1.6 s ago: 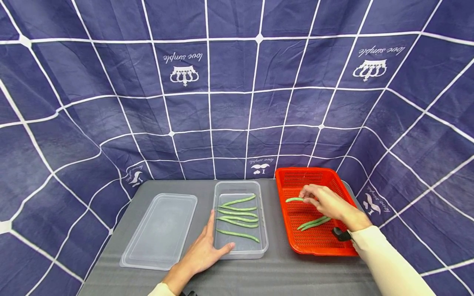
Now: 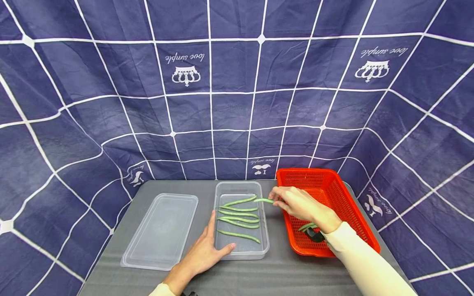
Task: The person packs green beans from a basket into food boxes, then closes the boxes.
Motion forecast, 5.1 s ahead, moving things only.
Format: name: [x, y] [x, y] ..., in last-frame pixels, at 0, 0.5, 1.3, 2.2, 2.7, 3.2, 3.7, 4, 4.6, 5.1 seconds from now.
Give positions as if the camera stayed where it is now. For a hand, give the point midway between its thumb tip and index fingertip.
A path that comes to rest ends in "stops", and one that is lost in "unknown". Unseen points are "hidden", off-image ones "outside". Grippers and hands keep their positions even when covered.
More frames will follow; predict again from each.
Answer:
green bean: [269, 201] [256, 204] [244, 212] [238, 219] [243, 230] stops
right hand: [272, 205] [257, 208] [238, 213] [233, 216] [233, 218] [241, 216] [256, 212] [266, 211] [286, 209] [299, 215]

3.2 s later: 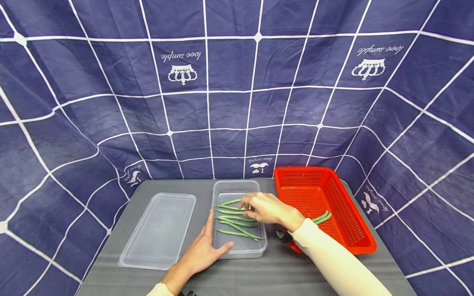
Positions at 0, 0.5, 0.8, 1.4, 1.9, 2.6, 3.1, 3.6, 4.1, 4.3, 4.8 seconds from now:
green bean: [318, 219] [318, 219] [318, 219] [318, 219] [318, 219] [318, 219] [307, 208] [310, 212] [308, 208] [305, 205] [303, 202]
right hand: [239, 215] [253, 211] [263, 210] [283, 208] [297, 213] [310, 224] [314, 228] [315, 227] [314, 223] [312, 221] [309, 216]

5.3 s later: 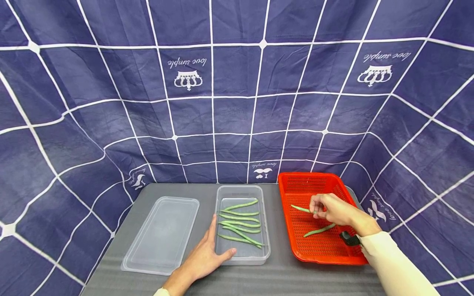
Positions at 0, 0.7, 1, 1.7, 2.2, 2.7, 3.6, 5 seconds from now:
green bean: [307, 210] [300, 206] [296, 206] [283, 211] [274, 212] [262, 213] [246, 219] [239, 233]
right hand: [314, 217] [303, 213] [298, 213] [283, 215] [272, 217] [260, 219] [243, 224] [232, 237]

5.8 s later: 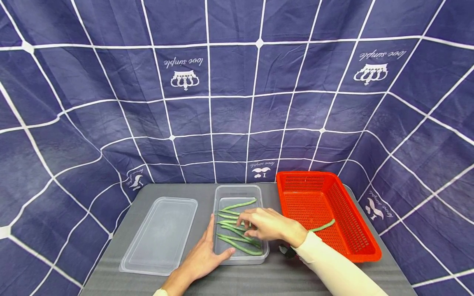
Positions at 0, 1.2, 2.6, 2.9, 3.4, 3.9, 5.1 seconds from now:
green bean: [321, 228] [321, 228] [321, 228] [321, 228] [321, 228] [315, 231] [307, 222]
right hand: [238, 235] [266, 221] [304, 223] [309, 226] [316, 231] [319, 233] [315, 226]

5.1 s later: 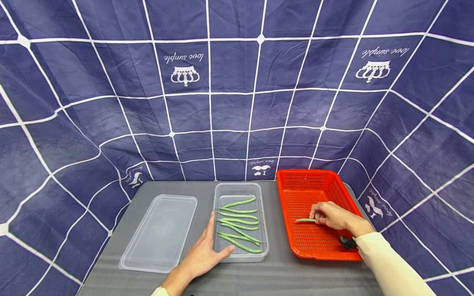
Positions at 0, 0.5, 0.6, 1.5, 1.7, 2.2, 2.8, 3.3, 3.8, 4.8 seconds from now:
green bean: [313, 220] [308, 214] [308, 213] [302, 203] [297, 201] [284, 196] [268, 192] [256, 190] [246, 189] [237, 185]
right hand: [315, 224] [311, 219] [310, 218] [303, 207] [298, 204] [284, 199] [269, 195] [256, 193] [246, 192] [235, 187]

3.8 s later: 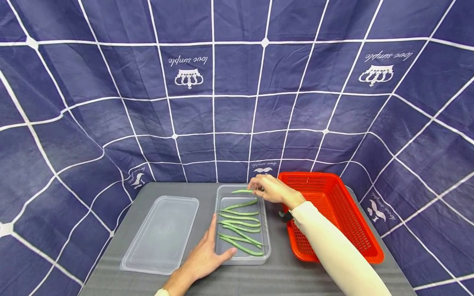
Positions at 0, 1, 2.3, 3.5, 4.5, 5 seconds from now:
green bean: [249, 191] [239, 187] [242, 199] stops
left hand: [222, 235] [222, 234] [222, 234] [188, 218] [149, 220] [150, 223]
right hand: [248, 194] [237, 189] [236, 190] [208, 206] [179, 224] [174, 232]

